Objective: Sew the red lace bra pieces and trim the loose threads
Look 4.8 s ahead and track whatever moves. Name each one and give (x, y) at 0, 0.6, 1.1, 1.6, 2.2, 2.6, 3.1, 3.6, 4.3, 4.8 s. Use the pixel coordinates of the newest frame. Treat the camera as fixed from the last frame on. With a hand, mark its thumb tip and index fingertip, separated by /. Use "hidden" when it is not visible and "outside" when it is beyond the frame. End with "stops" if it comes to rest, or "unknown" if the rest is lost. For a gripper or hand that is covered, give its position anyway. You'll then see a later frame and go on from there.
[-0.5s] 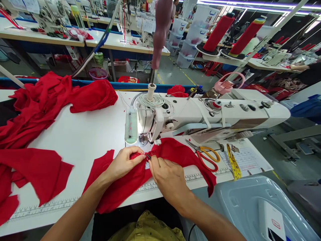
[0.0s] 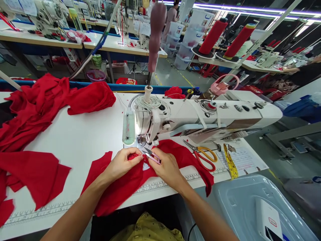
pink thread snips: (152, 156) (147, 161) (148, 160) (147, 159) (152, 155) (153, 154) (153, 156) (149, 158) (148, 158) (155, 156)
right hand: (151, 158)/(150, 158) (150, 163)/(153, 168) (150, 162)/(153, 167) (151, 162)/(154, 165) (149, 156)/(149, 158) (147, 155)/(151, 160) (148, 156)/(151, 159) (151, 162)/(151, 158) (150, 162)/(151, 162) (150, 157)/(152, 162)

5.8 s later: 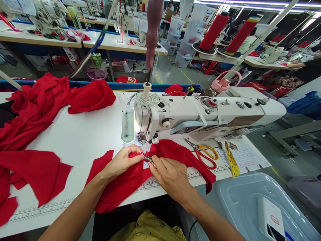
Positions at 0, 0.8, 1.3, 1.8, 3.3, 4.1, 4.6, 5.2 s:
red lace bra piece: (139, 173) (138, 173) (139, 172) (139, 172) (138, 172) (139, 172) (148, 163) (136, 162)
pink thread snips: (149, 159) (149, 159) (149, 159) (149, 159) (148, 158) (157, 155) (167, 134) (174, 137)
left hand: (145, 154)/(143, 158) (146, 154)/(143, 157) (146, 154)/(143, 157) (146, 154)/(143, 157) (145, 153)/(143, 157) (145, 153)/(143, 157) (141, 167)/(143, 157) (138, 175)/(138, 158)
right hand: (151, 163)/(154, 163) (151, 163)/(153, 160) (152, 162)/(154, 163) (153, 162)/(155, 163) (153, 162)/(155, 165) (153, 154)/(152, 155) (168, 137)/(171, 139) (140, 159)/(140, 151)

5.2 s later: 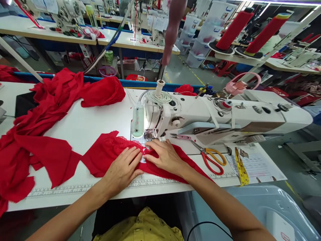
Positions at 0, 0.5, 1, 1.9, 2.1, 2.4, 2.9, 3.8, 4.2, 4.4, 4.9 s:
red lace bra piece: (142, 158) (141, 158) (141, 157) (140, 158) (140, 158) (141, 158) (132, 167) (122, 175) stops
left hand: (143, 170)/(144, 154) (142, 167)/(140, 151) (140, 163)/(140, 150) (140, 163)/(140, 151) (140, 163)/(140, 150) (140, 162)/(141, 151) (140, 159)/(140, 166) (132, 159)/(135, 160) (134, 161)/(138, 162) (135, 159)/(136, 162) (137, 157)/(136, 162)
right hand: (146, 155)/(146, 147) (146, 154)/(143, 148) (148, 154)/(150, 151) (147, 150)/(147, 153) (149, 152)/(145, 147) (157, 150)/(156, 153) (146, 177)/(145, 183) (139, 162)/(138, 166) (142, 158)/(139, 159) stops

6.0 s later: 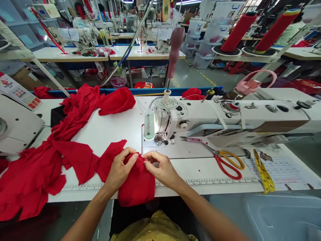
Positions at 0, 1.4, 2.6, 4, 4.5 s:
red lace bra piece: (129, 174) (138, 171) (137, 167) (134, 168) (134, 169)
left hand: (137, 153)/(138, 157) (153, 146)/(153, 149) (153, 151)/(154, 147) (150, 158)/(155, 153) (152, 157)/(154, 150)
right hand: (145, 161)/(142, 160) (154, 153)/(158, 157) (162, 153)/(157, 154) (164, 148)/(155, 145) (164, 151)/(154, 148)

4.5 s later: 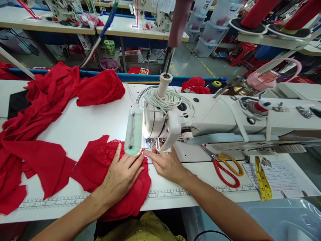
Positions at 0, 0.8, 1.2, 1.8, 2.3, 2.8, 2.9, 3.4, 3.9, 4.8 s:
red lace bra piece: (116, 180) (121, 184) stops
left hand: (140, 164)/(143, 155) (143, 152)/(142, 156) (144, 150)/(143, 156) (140, 149)/(138, 155) (141, 148)/(140, 151) (141, 149)/(138, 151) (141, 149)/(137, 152) (139, 158)/(143, 159) (141, 156)/(139, 159) (140, 159)/(138, 162)
right hand: (155, 155)/(144, 151) (148, 154)/(146, 157) (149, 153)/(146, 157) (150, 152)/(147, 154) (154, 149)/(149, 147) (154, 154)/(145, 151) (155, 156)/(145, 151) (153, 157)/(145, 150) (154, 151)/(146, 147) (148, 160)/(141, 160)

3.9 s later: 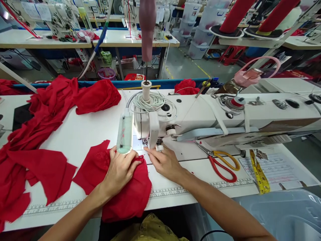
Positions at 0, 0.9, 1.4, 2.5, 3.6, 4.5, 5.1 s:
right hand: (150, 152)/(142, 149) (144, 161)/(138, 160) (144, 163)/(137, 160) (144, 157)/(142, 152) (149, 158)/(138, 154) (151, 157)/(140, 154) (151, 158)/(141, 155)

